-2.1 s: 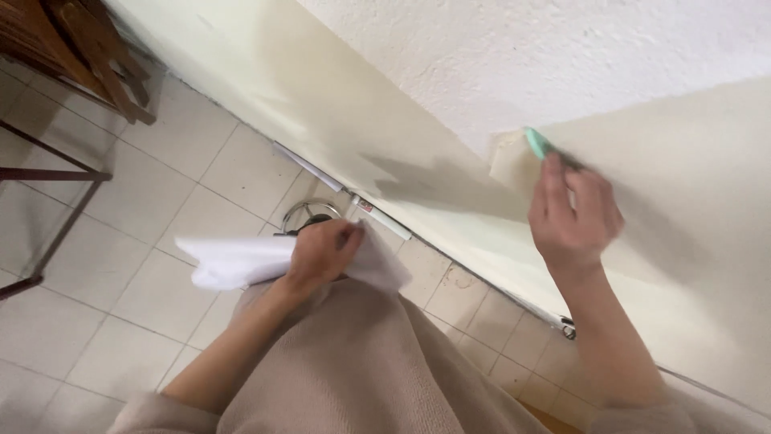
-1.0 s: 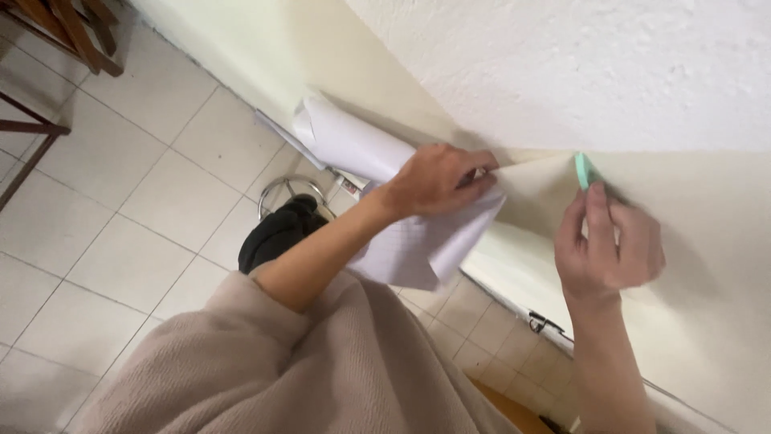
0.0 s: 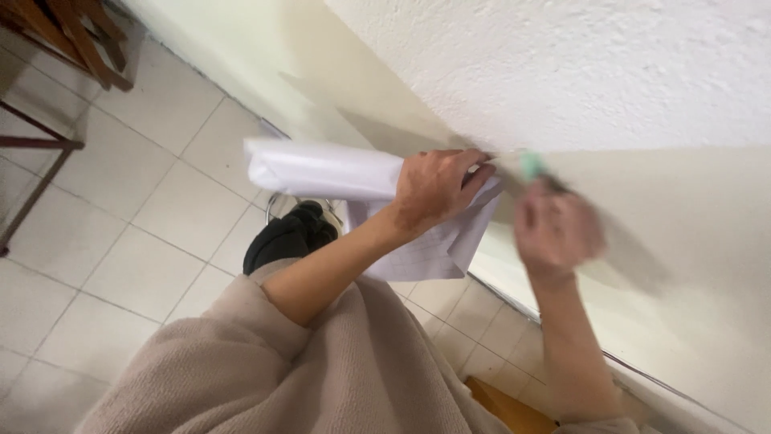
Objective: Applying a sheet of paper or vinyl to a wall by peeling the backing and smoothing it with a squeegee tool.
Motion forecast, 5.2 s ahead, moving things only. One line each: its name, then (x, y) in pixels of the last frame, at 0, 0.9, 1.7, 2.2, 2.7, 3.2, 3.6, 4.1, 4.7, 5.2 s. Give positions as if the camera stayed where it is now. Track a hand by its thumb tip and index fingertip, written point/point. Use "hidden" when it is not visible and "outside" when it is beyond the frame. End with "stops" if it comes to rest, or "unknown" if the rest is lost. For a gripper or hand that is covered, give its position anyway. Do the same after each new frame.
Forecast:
mint green plastic squeegee: (531, 168) (490, 166) (476, 170) (550, 243) (543, 245) (524, 239) (540, 234) (574, 237) (554, 221) (661, 251)
curled white backing paper: (376, 197) (384, 211) (300, 205) (312, 206) (317, 212) (319, 211) (313, 207) (304, 212) (301, 217) (295, 216)
cream adhesive wallpaper sheet: (663, 247) (690, 234) stops
left hand: (484, 172)/(481, 161) (479, 167)/(471, 161) (388, 190)/(379, 187) (386, 194)/(379, 193) (386, 201)/(379, 204) (385, 201)/(380, 205) (388, 201)/(380, 202) (384, 201)/(376, 202) (383, 206)/(375, 205) (377, 203)/(372, 205)
right hand: (531, 187)/(534, 189) (505, 175)/(501, 192) (485, 183)/(480, 192) (531, 244)/(538, 253) (541, 250)/(541, 258) (538, 252)/(531, 257) (548, 247)/(541, 254) (580, 251)/(574, 256) (568, 233)/(559, 242) (645, 251)/(653, 260)

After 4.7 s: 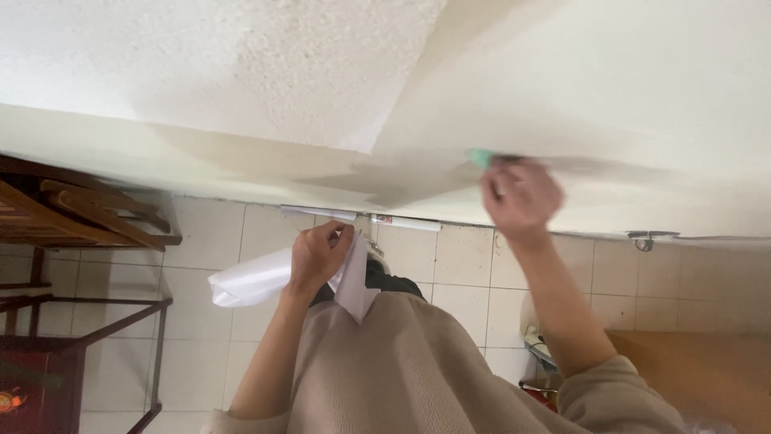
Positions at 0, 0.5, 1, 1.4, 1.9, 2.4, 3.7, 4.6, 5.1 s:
mint green plastic squeegee: (481, 158) (564, 131) (433, 158) (418, 148) (476, 106) (406, 152) (424, 148) (387, 144) (614, 160)
curled white backing paper: (292, 272) (285, 275) (282, 275) (278, 276) (275, 283) (271, 282) (280, 284) (315, 287) (337, 286)
left hand: (353, 227)/(350, 229) (344, 228)/(346, 231) (340, 227)/(340, 231) (335, 228)/(335, 234) (329, 230)/(331, 235) (327, 230)/(328, 234) (337, 231)/(336, 235) (318, 241)/(323, 238) (334, 233)/(332, 239)
right hand: (500, 161)/(496, 173) (554, 139)/(559, 145) (451, 176)/(456, 169) (433, 156)/(436, 168) (488, 121)/(482, 121) (429, 167)/(437, 167) (423, 158)/(426, 164) (394, 162)/(398, 159) (600, 162)/(593, 174)

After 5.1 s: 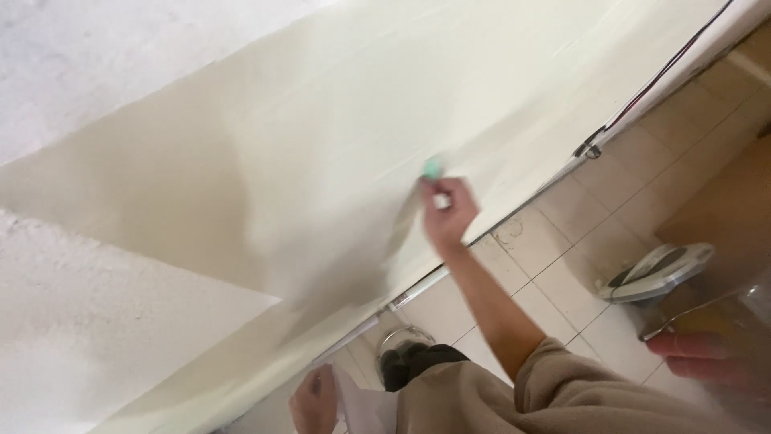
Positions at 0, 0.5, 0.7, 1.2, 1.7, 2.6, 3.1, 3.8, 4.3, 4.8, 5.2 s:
mint green plastic squeegee: (431, 170) (492, 149) (477, 150) (470, 168) (455, 182) (525, 203) (504, 188) (462, 175) (457, 179) (460, 184) (473, 163)
curled white backing paper: (361, 407) (364, 407) (364, 407) (370, 400) (376, 389) (379, 380) (375, 389) (371, 394) (378, 392) (381, 390) (378, 384)
left hand: (325, 367)/(332, 371) (327, 366)/(334, 368) (327, 366)/(335, 368) (338, 356)/(344, 360) (347, 345)/(354, 348) (356, 337)/(362, 342) (355, 339)/(361, 343) (352, 349)/(358, 354) (360, 342)/(366, 347) stops
right hand: (425, 178)/(430, 188) (491, 156)/(495, 153) (490, 152)/(488, 149) (487, 153)/(482, 162) (467, 174)/(465, 180) (509, 196)/(540, 203) (496, 185)/(518, 190) (459, 179)/(463, 181) (460, 175)/(461, 183) (459, 178)/(461, 186) (469, 160)/(470, 165)

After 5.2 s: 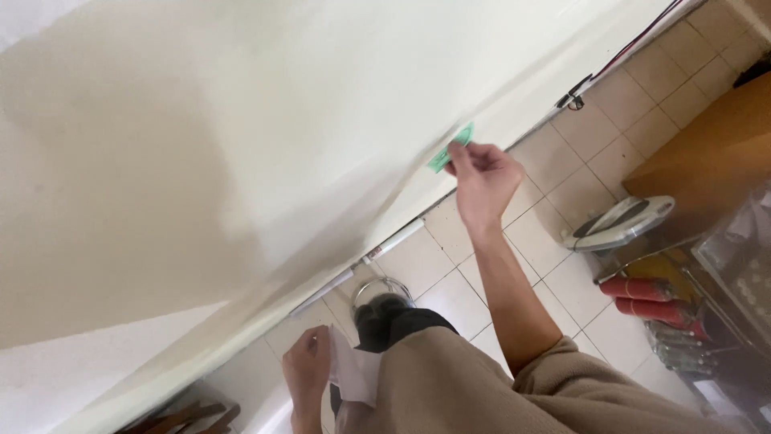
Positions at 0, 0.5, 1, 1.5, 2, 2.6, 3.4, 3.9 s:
mint green plastic squeegee: (452, 147) (455, 147) (456, 138) (458, 136) (455, 138) hidden hidden (485, 122)
right hand: (448, 143)/(449, 149) (457, 140)/(460, 152) (456, 135)/(458, 145) (460, 138)/(459, 141) (457, 139)/(458, 131) (428, 203)/(425, 164) (449, 199)/(425, 159) (492, 137)/(500, 68)

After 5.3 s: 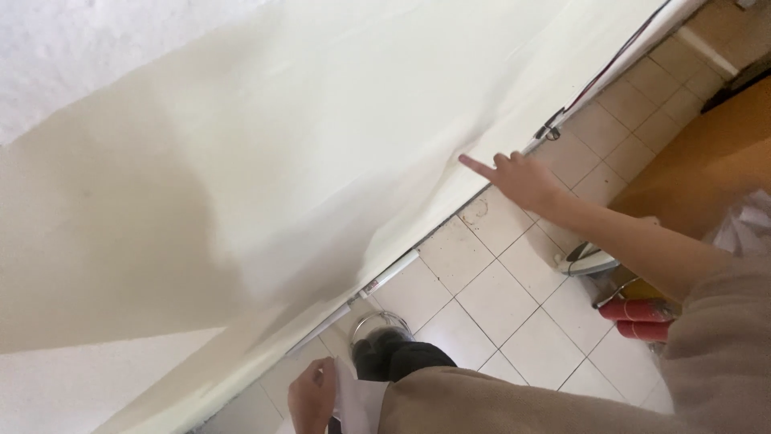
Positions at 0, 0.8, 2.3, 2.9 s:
right hand: (517, 171)/(462, 156) (480, 167)/(468, 131) (440, 231)/(409, 198) (394, 242)/(384, 193)

